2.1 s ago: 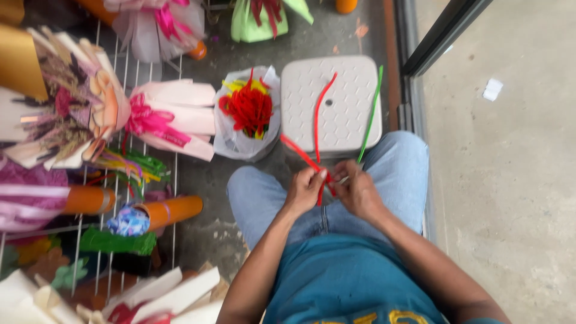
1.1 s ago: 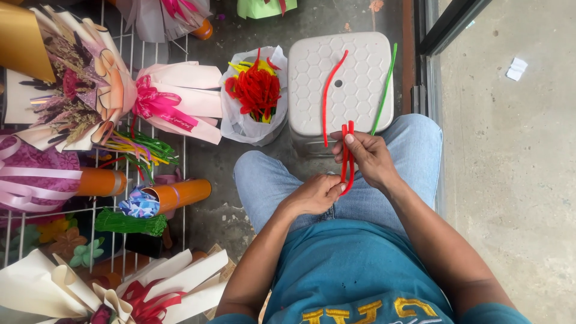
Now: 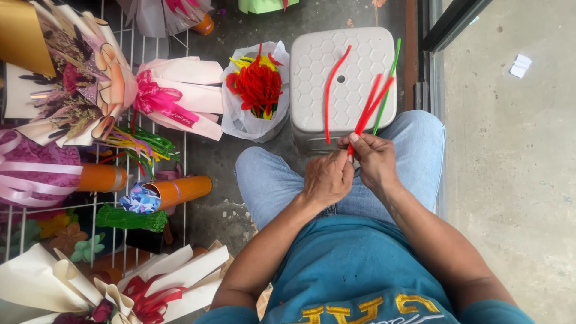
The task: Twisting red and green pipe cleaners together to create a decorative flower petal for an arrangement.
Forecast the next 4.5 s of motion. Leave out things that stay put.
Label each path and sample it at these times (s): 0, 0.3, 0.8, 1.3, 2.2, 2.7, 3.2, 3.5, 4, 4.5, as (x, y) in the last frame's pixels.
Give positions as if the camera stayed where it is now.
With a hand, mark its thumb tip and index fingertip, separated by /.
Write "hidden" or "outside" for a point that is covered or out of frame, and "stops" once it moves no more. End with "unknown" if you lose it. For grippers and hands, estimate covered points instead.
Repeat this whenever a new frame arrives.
red pipe cleaner petal bundle: (353, 144) (337, 143) (345, 144) (336, 135) (327, 136) (348, 145) (350, 147) (351, 149) (343, 141) (347, 147)
left hand: (349, 159)/(346, 167) (334, 148)/(331, 157) (343, 154)/(334, 161) (335, 143)/(337, 155) (330, 144)/(335, 144) (343, 154)/(347, 159) (354, 153)/(357, 159) (348, 153)/(352, 159) (341, 147)/(338, 139) (341, 150)/(342, 147)
right hand: (349, 132)/(343, 135) (345, 134)/(339, 148) (342, 142)/(356, 155) (361, 157)/(359, 156) (388, 120)/(390, 116) (344, 129)/(337, 138) (344, 127)/(339, 138) (342, 129)/(340, 141) (341, 148)/(340, 144) (349, 157)/(348, 152)

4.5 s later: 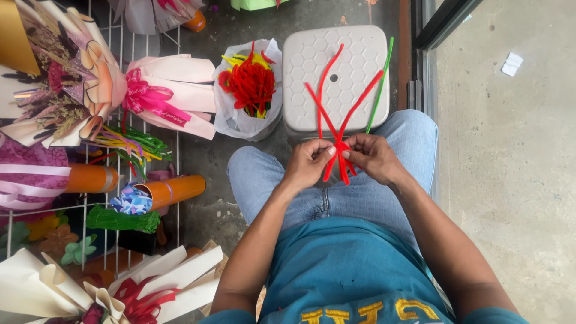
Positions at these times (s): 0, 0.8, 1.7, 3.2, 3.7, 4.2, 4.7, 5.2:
red pipe cleaner petal bundle: (340, 147) (336, 151) (338, 151) (339, 145) (338, 144) (331, 134) (331, 137) (327, 132)
left hand: (334, 150)/(335, 147) (333, 156)/(335, 157) (333, 156)/(336, 161) (340, 144)/(341, 143) (334, 140)/(334, 141) (327, 134)/(328, 135) (336, 131)/(336, 133) (328, 127)/(329, 131)
right hand: (342, 156)/(341, 151) (336, 158)/(337, 151) (331, 155)/(335, 157) (337, 161)/(336, 143) (342, 154)/(343, 153) (344, 148)/(347, 142) (330, 156)/(332, 158) (334, 154)/(335, 153)

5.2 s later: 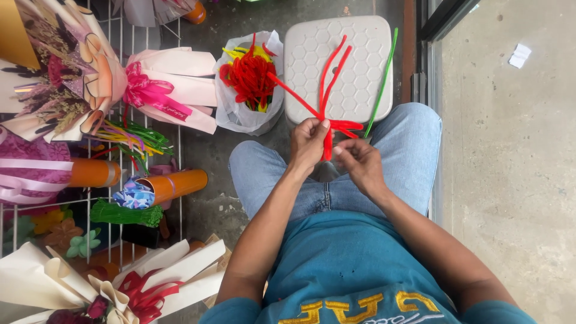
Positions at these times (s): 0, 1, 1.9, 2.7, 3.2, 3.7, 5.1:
red pipe cleaner petal bundle: (328, 127) (331, 134) (335, 139) (350, 135) (348, 143) (345, 143) (338, 131)
left hand: (329, 122)/(330, 126) (332, 126)/(334, 127) (337, 143)/(336, 143) (346, 138)/(353, 138) (343, 148)/(350, 149) (341, 152)/(342, 146) (337, 142)/(337, 149)
right hand: (335, 148)/(336, 147) (338, 140)/(332, 154) (346, 134)/(344, 131) (351, 120)/(345, 126) (347, 129)/(345, 135) (340, 138)/(339, 137) (340, 147)/(341, 141)

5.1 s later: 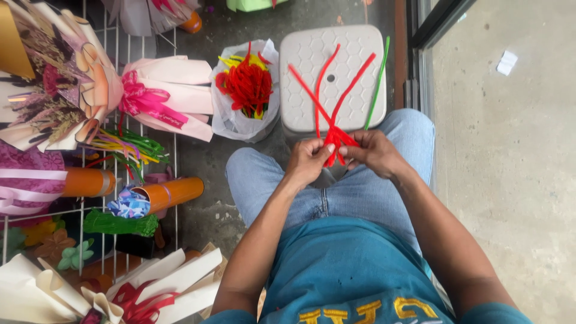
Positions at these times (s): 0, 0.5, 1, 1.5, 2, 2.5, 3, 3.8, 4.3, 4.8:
left hand: (334, 147)/(334, 154) (337, 140)/(335, 142) (323, 127)/(327, 131) (326, 125)/(326, 127) (330, 129)/(330, 137) (330, 130)/(330, 136) (331, 144)/(329, 148) (334, 133)/(334, 134) (329, 134)/(329, 133) (331, 130)/(331, 138)
right hand: (337, 152)/(337, 146) (335, 145)/(335, 148) (342, 141)/(337, 147) (334, 145)/(329, 152) (332, 152)/(333, 164) (334, 154)/(335, 167) (353, 145)/(347, 153) (334, 147)/(331, 155) (332, 147)/(328, 157) (330, 152)/(329, 166)

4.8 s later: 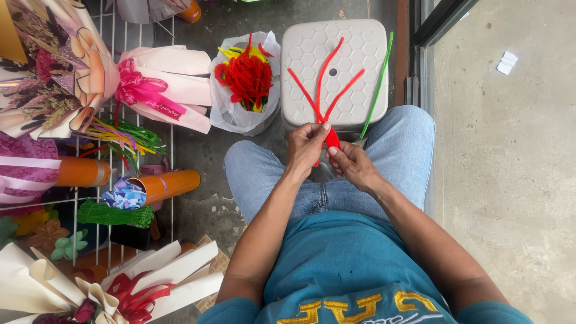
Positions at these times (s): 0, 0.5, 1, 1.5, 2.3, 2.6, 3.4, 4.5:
red pipe cleaner petal bundle: (330, 135) (332, 133) (336, 131) (333, 130) (342, 143) (348, 148) (334, 157) (327, 160)
left hand: (333, 124)/(332, 132) (334, 141)/(333, 143) (335, 137)/(333, 137) (335, 130)/(335, 131) (347, 136)/(347, 132) (355, 136)/(357, 133) (337, 151)/(348, 148) (329, 154)/(336, 159)
right hand: (330, 147)/(329, 160) (337, 141)/(336, 155) (336, 140)/(334, 153) (333, 142)/(324, 150) (341, 157)/(338, 170) (347, 160)/(343, 174) (336, 166)/(332, 183) (326, 169)/(322, 182)

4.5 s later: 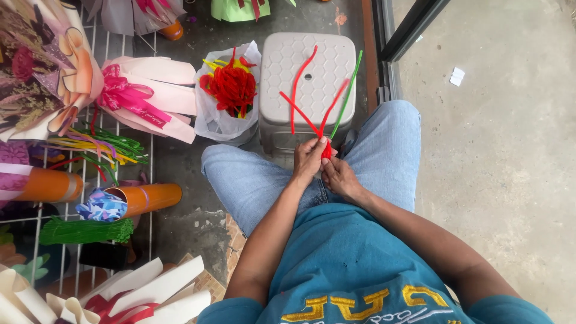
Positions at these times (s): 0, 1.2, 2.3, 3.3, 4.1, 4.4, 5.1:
red pipe cleaner petal bundle: (325, 146) (318, 141) (321, 113) (336, 115) (326, 112) (334, 116) (320, 106)
left hand: (329, 138)/(334, 143) (320, 131)/(321, 135) (317, 100)/(324, 107) (337, 116)/(338, 119) (327, 115)/(331, 116) (335, 117)/(339, 121) (325, 106)/(329, 109)
right hand: (323, 156)/(320, 171) (316, 153)/(314, 167) (319, 127)/(320, 146) (338, 105)/(333, 111) (342, 109)/(339, 106) (344, 113)/(342, 116) (339, 120)/(326, 94)

